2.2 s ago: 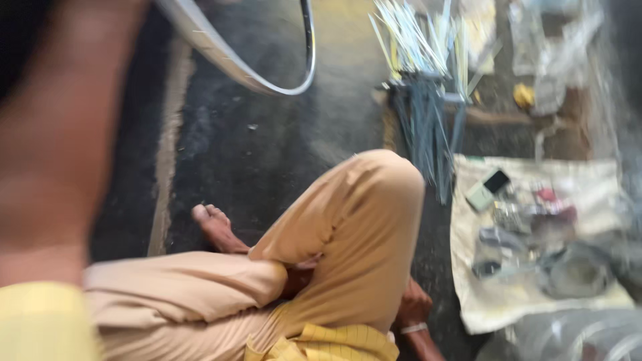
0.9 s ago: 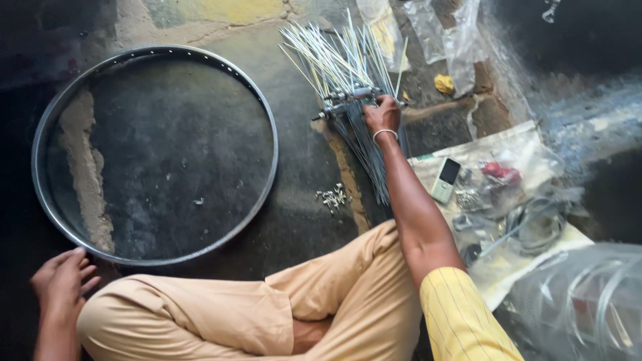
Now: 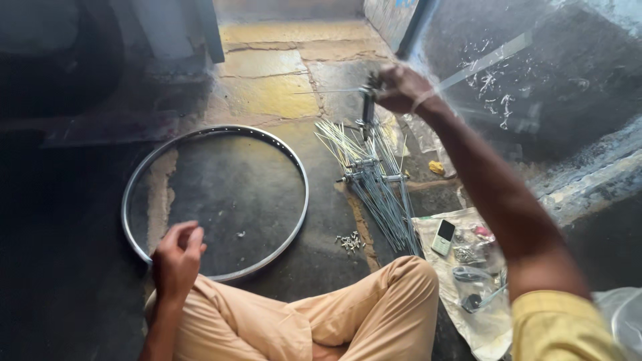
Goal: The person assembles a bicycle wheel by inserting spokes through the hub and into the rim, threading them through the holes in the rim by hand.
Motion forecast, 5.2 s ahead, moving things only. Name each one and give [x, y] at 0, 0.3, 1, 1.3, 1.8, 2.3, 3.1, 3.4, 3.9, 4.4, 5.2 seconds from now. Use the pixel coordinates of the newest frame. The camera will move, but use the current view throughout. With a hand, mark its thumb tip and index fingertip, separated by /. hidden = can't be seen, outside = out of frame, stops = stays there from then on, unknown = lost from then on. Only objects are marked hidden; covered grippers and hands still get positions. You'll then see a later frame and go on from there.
chrome wheel hub with spokes: [368, 110] [331, 77] [307, 171] [306, 175] [305, 188] [286, 153] [291, 182] [295, 179] [306, 186] [294, 190] [308, 211]
left hand: [199, 229]/[196, 223] [194, 162]/[202, 165] [309, 70]/[309, 95] [266, 74]/[264, 122] [283, 95]/[280, 139] [261, 85]/[261, 121] [271, 104]/[256, 146] [254, 104]/[249, 150] [281, 114]/[275, 156] [272, 109]/[273, 155] [313, 127]/[282, 124]
right hand: [374, 94]/[379, 90] [354, 38]/[364, 42] [370, 55]/[379, 45] [380, 118]/[396, 105] [352, 90]/[349, 68] [503, 221]/[484, 197] [347, 199]/[340, 201] [330, 192]/[323, 184] [297, 167]/[299, 165] [307, 136]/[299, 136] [344, 127]/[328, 151]

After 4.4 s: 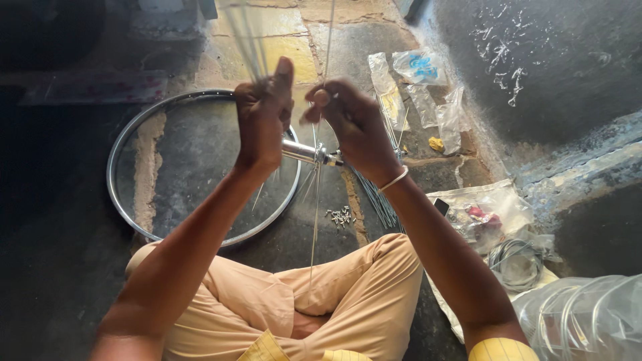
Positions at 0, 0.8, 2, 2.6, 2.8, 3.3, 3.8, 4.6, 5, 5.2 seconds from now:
silver bicycle rim: [204, 168] [204, 168] [205, 168] [228, 95] [214, 96] [229, 85] [248, 93] [264, 129] [265, 135] [267, 146]
chrome wheel hub with spokes: [300, 151] [314, 173] [376, 145] [360, 136] [362, 138] [357, 139] [348, 149] [322, 180] stops
left hand: [281, 67]/[281, 118] [325, 95]/[294, 91] [144, 225]/[134, 229] [253, 95]/[229, 90] [268, 188]/[235, 174] [259, 112]/[238, 101] [278, 100]/[254, 85] [286, 77]/[270, 51] [290, 86]/[270, 58] [292, 110]/[276, 84]
right hand: [317, 98]/[309, 99] [357, 91]/[339, 117] [448, 72]/[422, 97] [429, 64]/[407, 89] [425, 67]/[404, 89] [415, 73]/[396, 93] [397, 79]/[382, 117] [318, 110]/[323, 145] [313, 115]/[319, 148] [307, 115]/[308, 145]

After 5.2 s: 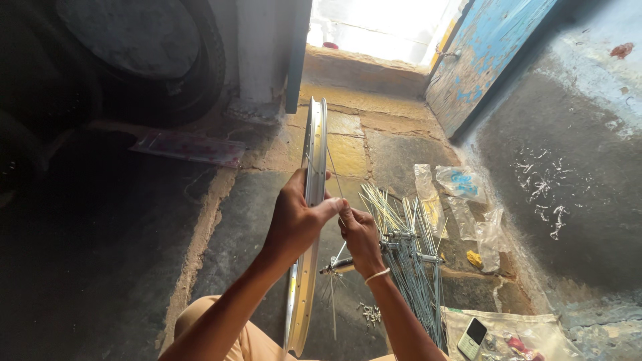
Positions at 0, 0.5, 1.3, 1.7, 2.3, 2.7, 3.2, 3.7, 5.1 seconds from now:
silver bicycle rim: [307, 226] [309, 232] [308, 229] [307, 229] [318, 233] [326, 242] [331, 229] [320, 227] [324, 233]
chrome wheel hub with spokes: [345, 266] [341, 266] [339, 266] [339, 269] [335, 251] [341, 245] [347, 235] [338, 233] [329, 243]
left hand: [338, 204]/[327, 178] [341, 205]/[334, 191] [339, 205]/[329, 190] [336, 203]/[328, 189] [344, 190]/[351, 183] [355, 187]/[360, 191] [353, 182]/[360, 185] [344, 176]/[352, 175] [362, 193]/[365, 204]
right hand: [344, 202]/[340, 228] [345, 204]/[337, 226] [343, 207]/[337, 231] [343, 208]/[339, 237] [380, 190]/[364, 189] [379, 287]/[376, 283] [343, 299]/[340, 294] [358, 279]/[357, 272] [372, 92]/[368, 88]

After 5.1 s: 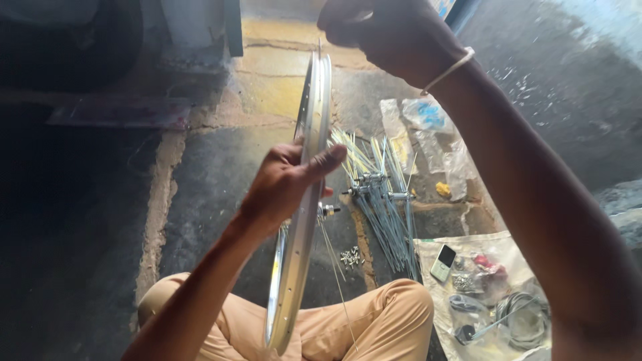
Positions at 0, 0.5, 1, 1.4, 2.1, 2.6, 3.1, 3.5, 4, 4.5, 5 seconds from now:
silver bicycle rim: [300, 203] [302, 211] [308, 208] [313, 210] [311, 214] [312, 217] [315, 219] [309, 203] [297, 205] stops
chrome wheel hub with spokes: [307, 213] [305, 224] [310, 221] [315, 224] [313, 224] [315, 228] [316, 225] [310, 223] [295, 223] stops
small metal spoke nipple: [321, 30] [321, 52] hidden hidden hidden hidden hidden [332, 78] [324, 75] stops
left hand: [337, 153]/[341, 164] [345, 169]/[347, 193] [346, 170]/[354, 186] [346, 176]/[354, 183] [346, 174]/[351, 190] [347, 176]/[354, 193] [352, 175]/[356, 193] [348, 161]/[346, 185] [349, 151]/[345, 179] [350, 151]/[337, 187] [348, 147]/[335, 185]
right hand: [335, 28]/[329, 23] [336, 40]/[330, 39] [318, 55]/[360, 67] [329, 54]/[340, 63] [309, 82]/[336, 74] [317, 81]/[356, 81] [327, 89]/[360, 82] [408, 179]/[420, 185] [355, 115]/[337, 116] [329, 124]/[325, 129] [342, 147]/[316, 141]

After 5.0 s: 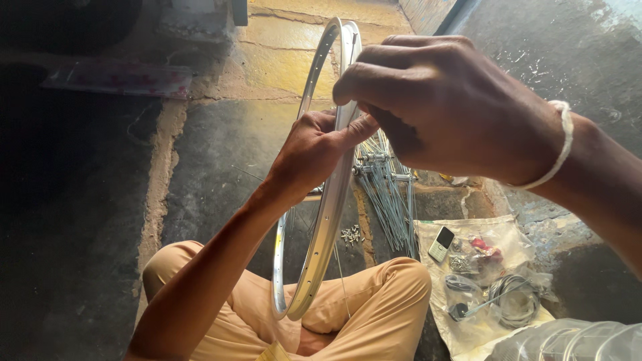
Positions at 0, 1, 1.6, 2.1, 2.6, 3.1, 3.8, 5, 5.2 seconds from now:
silver bicycle rim: [317, 170] [317, 174] [319, 180] [315, 180] [307, 148] [311, 131] [303, 127] [304, 140] [303, 137]
chrome wheel hub with spokes: [315, 189] [310, 196] [312, 196] [318, 182] [305, 154] [304, 145] [305, 139] [309, 146] [309, 147]
left hand: [371, 118]/[353, 157] [367, 106]/[348, 142] [366, 110]/[353, 140] [359, 88]/[349, 109] [336, 129]/[295, 66] [312, 165]/[281, 119] [306, 150]/[275, 106] [327, 162]/[310, 117] [322, 160]/[309, 124]
right hand: [374, 112]/[351, 103] [346, 91]/[355, 76] [344, 71]/[352, 83] [378, 105]/[374, 103] [298, 185]/[302, 173] [260, 173]/[264, 166] [269, 157]/[270, 158] [306, 141]/[298, 138] [306, 145]/[305, 136]

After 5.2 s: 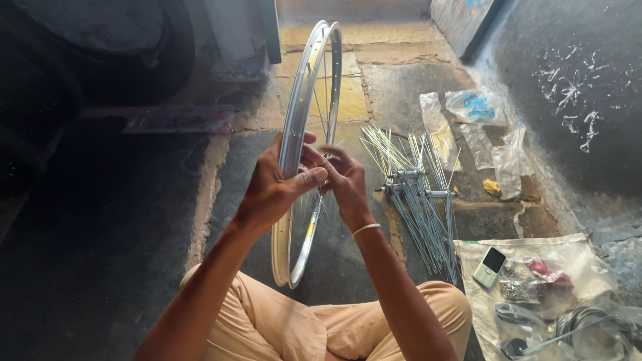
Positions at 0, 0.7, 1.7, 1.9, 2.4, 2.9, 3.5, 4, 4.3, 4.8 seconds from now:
silver bicycle rim: [306, 155] [308, 150] [311, 151] [308, 157] [307, 176] [309, 165] [313, 177] [311, 199] stops
chrome wheel hub with spokes: [313, 163] [317, 163] [320, 174] [316, 188] [315, 205] [311, 192] [317, 200] [315, 208] stops
small metal spoke nipple: hidden hidden hidden hidden hidden hidden [348, 85] [323, 92] [318, 85] [319, 95]
left hand: [324, 175]/[314, 142] [324, 164]/[313, 137] [322, 166]/[321, 144] [323, 169]/[317, 148] [318, 170]/[315, 147] [331, 162]/[325, 147] [344, 166]/[337, 153] [343, 172]/[339, 158] [342, 172]/[339, 158] [341, 172]/[334, 162]
right hand: [322, 162]/[322, 153] [309, 176]/[298, 180] [307, 178]/[294, 193] [345, 188]/[335, 208] [373, 254]/[373, 247] [370, 245]/[370, 243] [357, 65]/[355, 75] [324, 87]/[322, 88] [325, 74]/[314, 77] [323, 84]/[319, 87]

